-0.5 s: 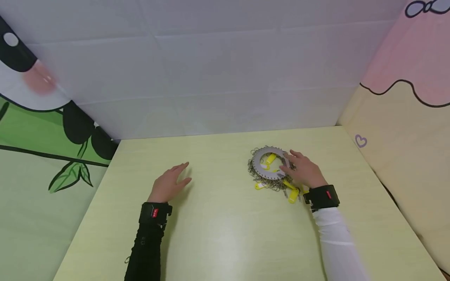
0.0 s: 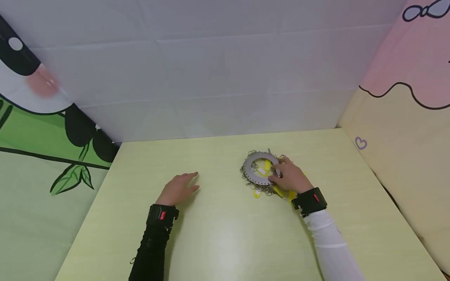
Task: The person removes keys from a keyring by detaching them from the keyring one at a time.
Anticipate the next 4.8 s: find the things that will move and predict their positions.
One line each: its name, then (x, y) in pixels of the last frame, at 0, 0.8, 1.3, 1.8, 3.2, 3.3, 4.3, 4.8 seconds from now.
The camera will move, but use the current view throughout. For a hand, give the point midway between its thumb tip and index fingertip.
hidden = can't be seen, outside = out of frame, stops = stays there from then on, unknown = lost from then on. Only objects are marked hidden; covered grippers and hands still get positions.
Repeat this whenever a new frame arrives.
metal key organizer ring with keys: (262, 169) (245, 170) (249, 169) stops
key with yellow tag: hidden (244, 191) (235, 186) (227, 183) hidden hidden (232, 180) (233, 181)
left hand: (193, 180) (238, 198) (227, 187) (218, 184) (227, 180) (227, 180) (231, 176) (231, 176)
right hand: (264, 174) (246, 178) (250, 176) (255, 174) (243, 175) (236, 178) (234, 173) (235, 173)

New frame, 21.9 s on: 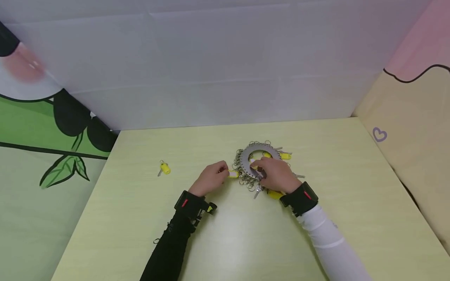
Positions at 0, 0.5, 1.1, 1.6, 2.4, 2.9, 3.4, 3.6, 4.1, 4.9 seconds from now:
left hand: (223, 173) (224, 172) (216, 170) (218, 171) (236, 168) stops
right hand: (251, 174) (235, 175) (237, 170) (236, 170) (237, 164) (237, 165) stops

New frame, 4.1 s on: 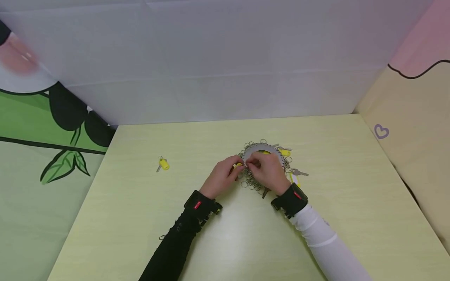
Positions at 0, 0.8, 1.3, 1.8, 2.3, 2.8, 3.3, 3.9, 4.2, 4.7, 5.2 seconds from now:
key with yellow tag: (237, 165) (235, 167) (236, 176) (237, 175) (236, 178) (236, 177) (235, 180) (237, 177) (236, 179) (239, 171) (237, 170)

